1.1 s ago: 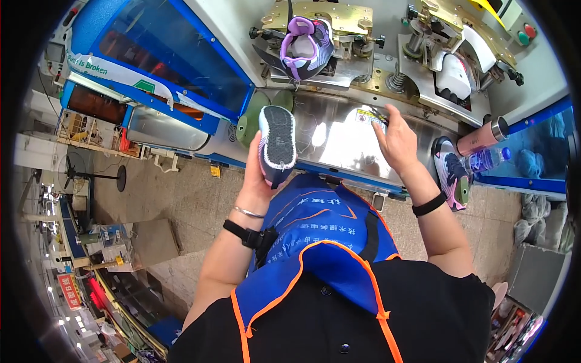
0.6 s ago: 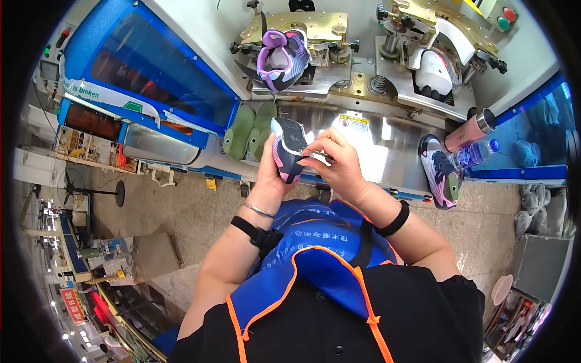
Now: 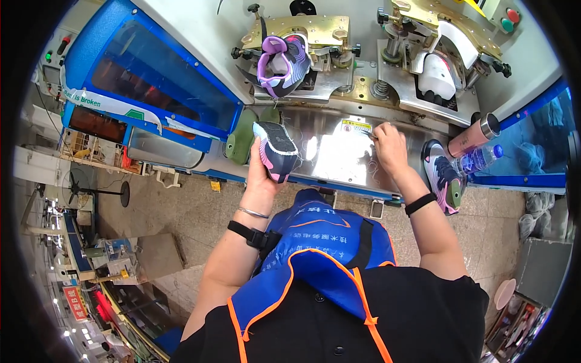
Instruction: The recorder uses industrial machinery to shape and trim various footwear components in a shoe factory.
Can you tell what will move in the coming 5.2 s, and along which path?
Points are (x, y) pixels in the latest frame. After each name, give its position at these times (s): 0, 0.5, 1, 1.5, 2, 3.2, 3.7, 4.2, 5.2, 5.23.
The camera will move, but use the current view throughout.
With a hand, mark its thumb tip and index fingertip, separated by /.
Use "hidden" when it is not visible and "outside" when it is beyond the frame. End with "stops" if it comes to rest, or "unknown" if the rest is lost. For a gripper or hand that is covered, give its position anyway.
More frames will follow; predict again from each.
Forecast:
navy and pink shoe upper with grey fabric bottom: (276, 150) (284, 148) (268, 149) (268, 154) (240, 170) (272, 186) (300, 184) (240, 171) (270, 147) (259, 148)
thin white stitching thread: hidden (306, 160) (320, 161) (307, 162) (413, 142) (425, 130) (317, 148) (464, 141) (304, 144) (309, 141)
left hand: (258, 136)/(276, 134) (264, 134)/(284, 131) (249, 137)/(266, 133) (264, 147)/(263, 142) (235, 167)/(234, 161) (258, 194)/(267, 175) (298, 221)/(292, 173) (253, 191)/(237, 167) (278, 177)/(254, 141) (269, 176)/(246, 145)
right hand: (372, 141)/(374, 135) (309, 170)/(311, 154) (336, 140)/(338, 140) (317, 148)/(311, 148) (440, 135)/(436, 128) (457, 121)/(460, 135) (301, 161)/(308, 154) (483, 145)/(480, 157) (306, 141)/(303, 146) (325, 138)/(324, 141)

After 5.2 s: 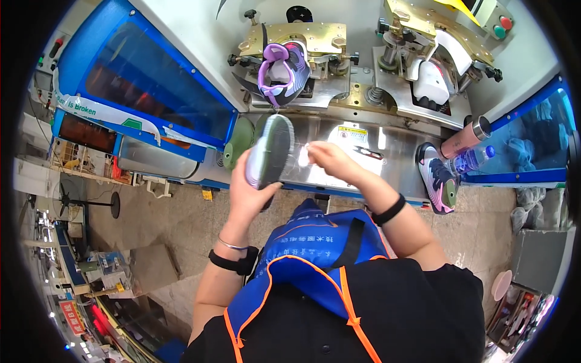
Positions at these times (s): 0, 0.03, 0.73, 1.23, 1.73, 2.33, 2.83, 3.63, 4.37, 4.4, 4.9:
navy and pink shoe upper with grey fabric bottom: (271, 156) (259, 158) (246, 159) (216, 171) (244, 150) (254, 148) (238, 151) (255, 149) (263, 149) stops
small black thread snips: (368, 152) (368, 152) (368, 152) (368, 152) (368, 152) (368, 152) (368, 152) (368, 148) (302, 166) (301, 167) (356, 148)
thin white stitching thread: (301, 152) (305, 149) hidden hidden (286, 181) (282, 180) (314, 136) (326, 129) stops
left hand: (279, 186)/(254, 151) (271, 185)/(245, 155) (259, 178)/(235, 157) (231, 182)/(213, 169) (260, 167)/(233, 148) (270, 166)/(241, 147) (259, 161)/(232, 149) (270, 156)/(250, 146) (275, 155)/(257, 150) (276, 155)/(258, 150) (267, 157)/(259, 152)
right hand: (307, 150)/(303, 155) (325, 146)/(323, 149) (353, 137)/(352, 137) (509, 174)/(510, 170) (296, 161)/(292, 159) (285, 166)/(287, 167) (356, 108)/(354, 115) (376, 149)/(380, 142) (302, 163)/(303, 171) (301, 162)/(303, 170) (355, 153)/(363, 148)

